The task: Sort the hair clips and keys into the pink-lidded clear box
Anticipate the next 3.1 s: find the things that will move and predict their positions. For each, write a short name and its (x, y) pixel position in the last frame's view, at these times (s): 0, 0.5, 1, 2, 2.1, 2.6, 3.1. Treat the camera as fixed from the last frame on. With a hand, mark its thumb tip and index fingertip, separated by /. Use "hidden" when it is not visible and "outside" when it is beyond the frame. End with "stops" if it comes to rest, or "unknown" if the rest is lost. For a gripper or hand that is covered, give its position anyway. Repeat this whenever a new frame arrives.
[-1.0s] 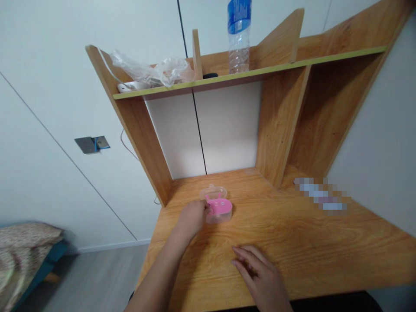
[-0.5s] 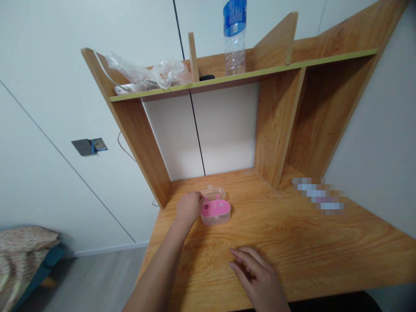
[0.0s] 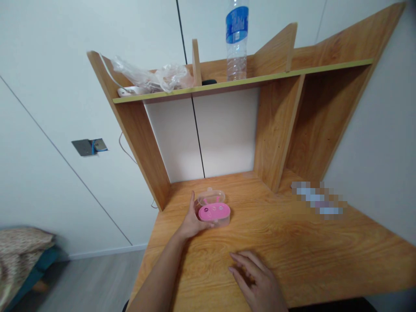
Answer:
left hand: (214, 226)/(192, 191) (214, 226)/(191, 193) (216, 226)/(202, 196) (219, 233)/(214, 216) (221, 235)/(214, 215) (223, 231)/(216, 216) (222, 227)/(216, 216)

